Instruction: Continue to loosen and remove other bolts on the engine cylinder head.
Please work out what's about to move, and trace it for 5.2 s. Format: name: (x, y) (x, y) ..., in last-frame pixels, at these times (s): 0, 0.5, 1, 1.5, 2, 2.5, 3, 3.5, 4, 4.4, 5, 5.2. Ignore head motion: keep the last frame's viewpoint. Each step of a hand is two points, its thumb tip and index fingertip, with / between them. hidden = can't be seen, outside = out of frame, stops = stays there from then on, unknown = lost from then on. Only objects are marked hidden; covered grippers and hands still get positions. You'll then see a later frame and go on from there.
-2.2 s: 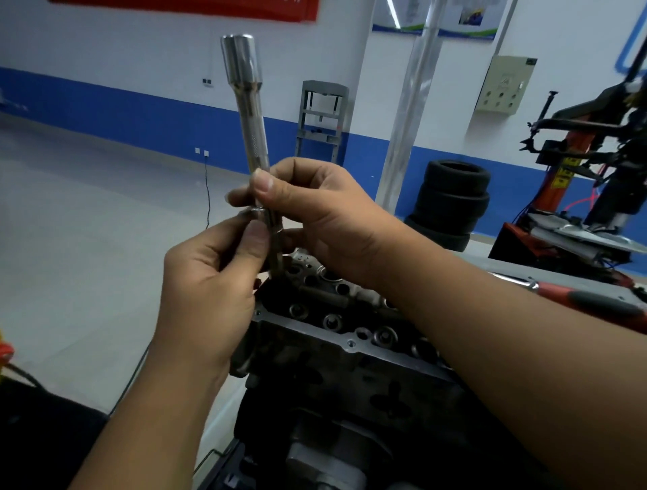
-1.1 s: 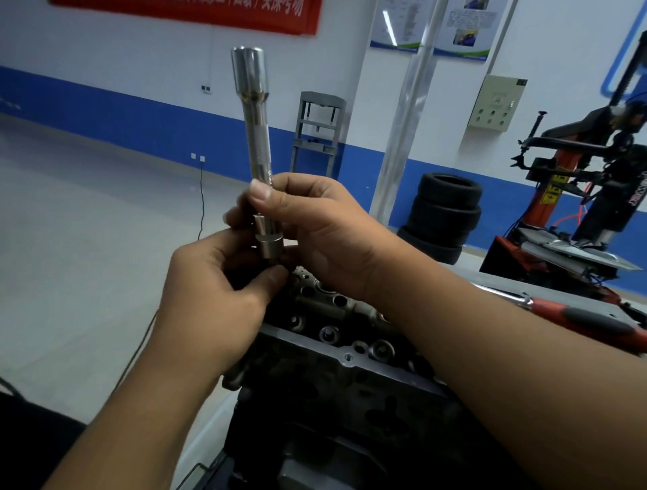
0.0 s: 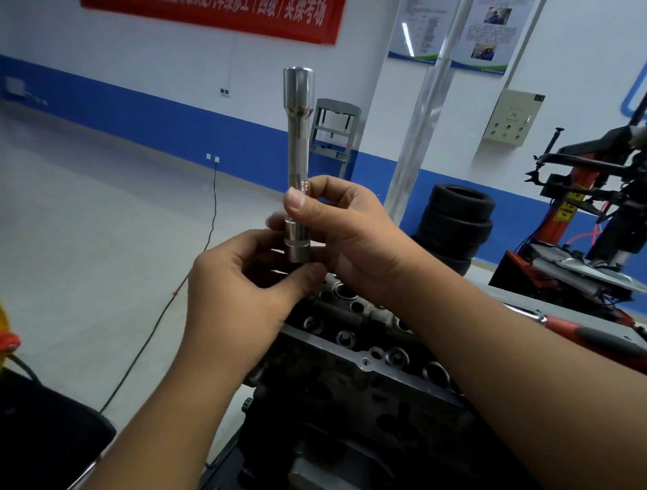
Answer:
chrome extension bar with bit socket: (297, 174) (301, 175) (294, 173) (289, 171) (301, 172) (299, 170) (291, 168) (295, 167) (284, 166) stops
left hand: (326, 263)/(309, 240) (309, 250)/(304, 236) (309, 249)/(303, 229) (311, 243)/(312, 227) (297, 242)/(303, 230) (303, 248)/(305, 230) (304, 244)/(303, 225) (296, 234)/(307, 224) (307, 249)/(301, 225) (281, 231)/(308, 228) (291, 231)/(307, 224) (304, 245)/(294, 234)
right hand: (284, 205)/(295, 214) (282, 205)/(285, 218) (278, 210)/(283, 218) (279, 209)/(287, 219) (282, 206)/(288, 214) (285, 204)/(291, 214) (279, 207)/(289, 216) (281, 203)/(287, 213) (284, 197)/(285, 210) (285, 200)/(286, 214) (284, 200)/(274, 213) (282, 205)/(285, 213)

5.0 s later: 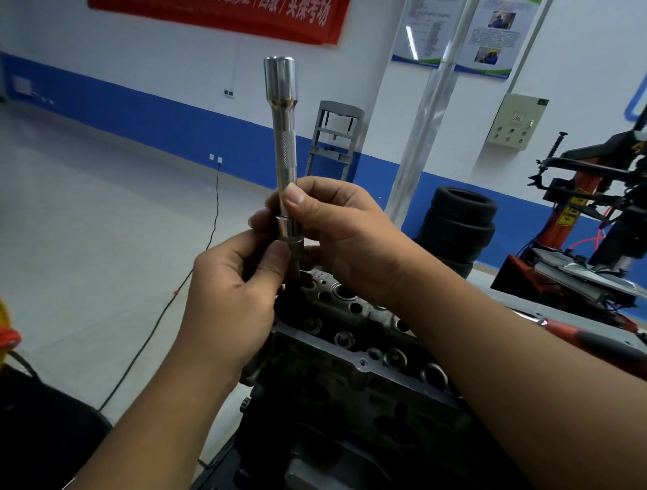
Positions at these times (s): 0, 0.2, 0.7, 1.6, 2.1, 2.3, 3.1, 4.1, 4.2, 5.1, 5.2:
chrome extension bar with bit socket: (286, 165) (286, 164) (282, 163) (291, 170) (313, 167) (325, 168) (302, 162) (295, 164) stops
left hand: (290, 230)/(306, 224) (303, 245)/(293, 234) (311, 255)/(301, 234) (305, 287)/(298, 266) (330, 245)/(316, 232) (318, 228)/(333, 223) (313, 217)/(312, 212) (309, 223)/(317, 218) (295, 225)/(314, 215) (291, 229)/(318, 217) (311, 230)/(307, 219)
right hand: (284, 200)/(273, 213) (282, 204)/(284, 212) (283, 202)/(285, 212) (288, 197)/(289, 214) (289, 190)/(288, 203) (289, 181)/(281, 213) (299, 185)/(278, 203) (298, 184)/(278, 210) (294, 182)/(276, 208) (296, 180)/(280, 202) (289, 183)/(278, 205)

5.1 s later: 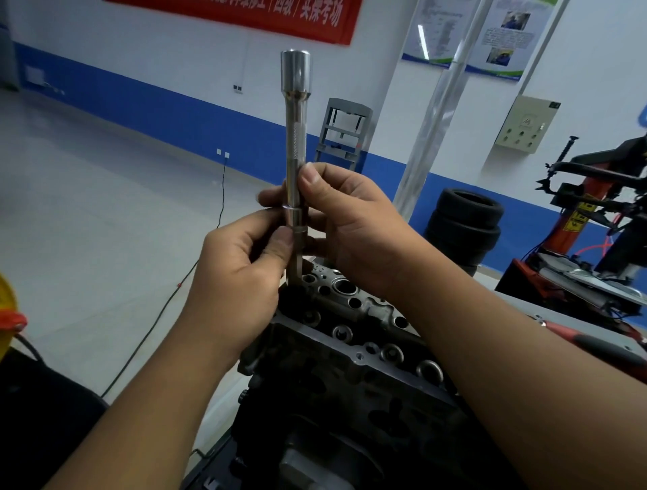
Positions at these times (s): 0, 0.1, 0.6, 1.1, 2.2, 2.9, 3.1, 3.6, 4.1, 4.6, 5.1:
chrome extension bar with bit socket: (295, 157) (296, 156) (300, 157) (298, 156) (304, 160) (299, 158) (307, 161) (305, 158) (289, 156) (298, 157) (311, 159)
left hand: (293, 222)/(320, 211) (313, 223)/(309, 212) (319, 240)/(300, 217) (318, 249)/(302, 223) (310, 252)/(319, 233) (311, 261)/(321, 241) (327, 255)/(314, 227) (325, 235)/(309, 210) (322, 238)/(317, 227) (295, 223)/(317, 223) (294, 225)/(324, 220)
right hand: (300, 174)/(284, 195) (293, 177)/(281, 198) (288, 190)/(287, 199) (287, 195)/(283, 205) (288, 201)/(293, 208) (287, 192)/(281, 207) (288, 195)/(293, 205) (290, 192)/(293, 203) (298, 175)/(294, 197) (299, 177)/(288, 198) (293, 178)/(287, 194)

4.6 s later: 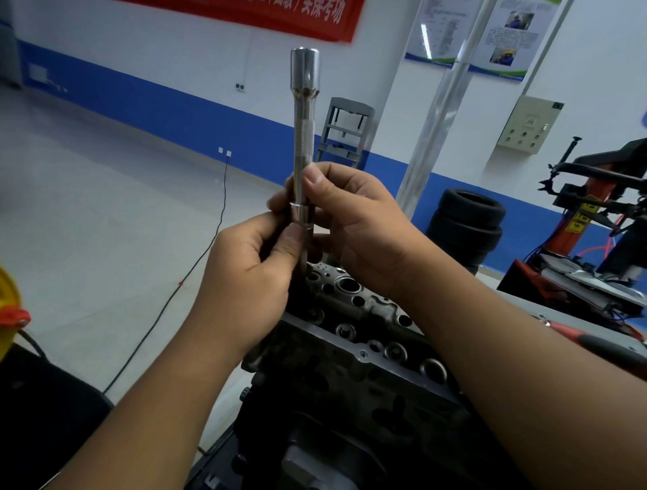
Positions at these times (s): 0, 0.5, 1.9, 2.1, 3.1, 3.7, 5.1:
chrome extension bar with bit socket: (303, 155) (316, 156) (317, 160) (329, 160) (308, 158) stops
left hand: (299, 220)/(322, 221) (299, 223)/(329, 218) (311, 243)/(330, 214) (317, 254)/(310, 228) (324, 254)/(321, 243) (317, 249)/(319, 240) (323, 255)/(320, 249)
right hand: (304, 175)/(293, 195) (299, 176)/(292, 192) (315, 162)/(293, 186) (302, 171)/(305, 192) (294, 191)/(299, 198) (300, 187)/(294, 199) (299, 184)/(305, 200)

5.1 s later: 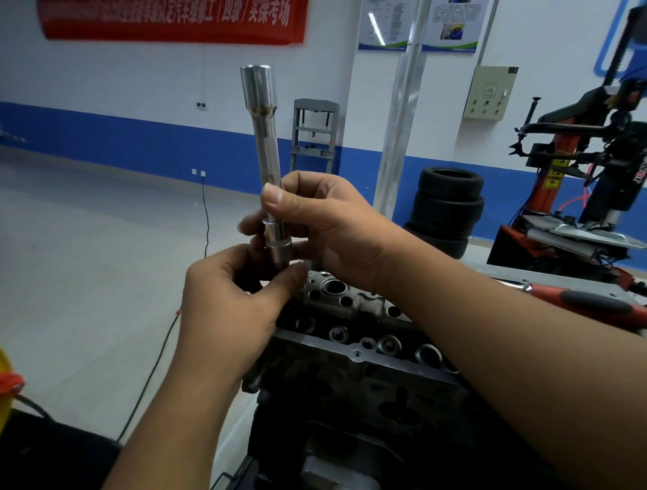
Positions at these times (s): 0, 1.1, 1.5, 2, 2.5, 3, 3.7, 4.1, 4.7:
chrome extension bar with bit socket: (270, 175) (267, 175) (291, 174) (283, 173) (280, 170) (268, 171) (275, 168) (272, 168) (270, 170)
left hand: (302, 264)/(297, 259) (287, 259)/(308, 251) (294, 264)/(301, 257) (295, 271)/(296, 258) (309, 278)/(285, 261) (301, 269)/(302, 260) (300, 265)/(290, 262) (299, 266)/(293, 259) (307, 269)/(299, 251)
right hand: (264, 200)/(273, 215) (269, 186)/(268, 204) (268, 192)/(267, 212) (268, 196)/(269, 194) (269, 205)/(268, 198) (261, 216)/(267, 218) (265, 220)/(264, 224) (267, 217)/(259, 224) (262, 207)/(273, 216)

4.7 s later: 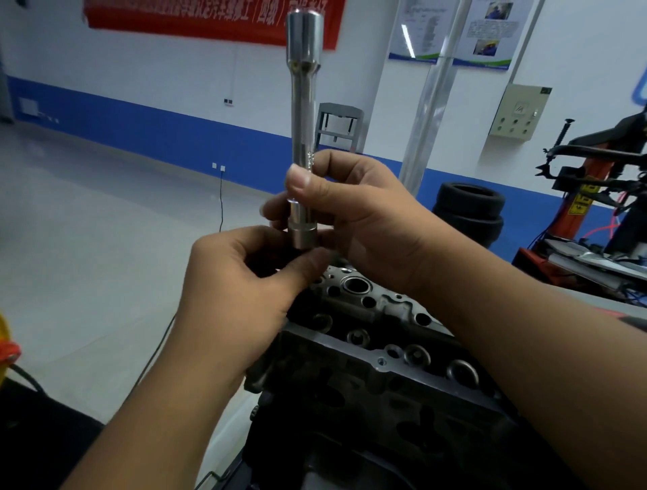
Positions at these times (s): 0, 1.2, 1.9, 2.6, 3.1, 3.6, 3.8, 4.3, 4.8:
left hand: (333, 257)/(324, 238) (334, 256)/(317, 231) (330, 258)/(318, 227) (322, 253)/(327, 234) (314, 257)/(324, 238) (320, 257)/(317, 233) (330, 258)/(322, 233) (329, 250)/(316, 227) (324, 253)/(314, 237)
right hand: (289, 183)/(300, 194) (294, 161)/(288, 189) (291, 163)/(292, 183) (299, 157)/(281, 181) (302, 150)/(282, 179) (293, 162)/(282, 184) (292, 166)/(287, 187) (292, 159)/(288, 186) (293, 164)/(282, 182)

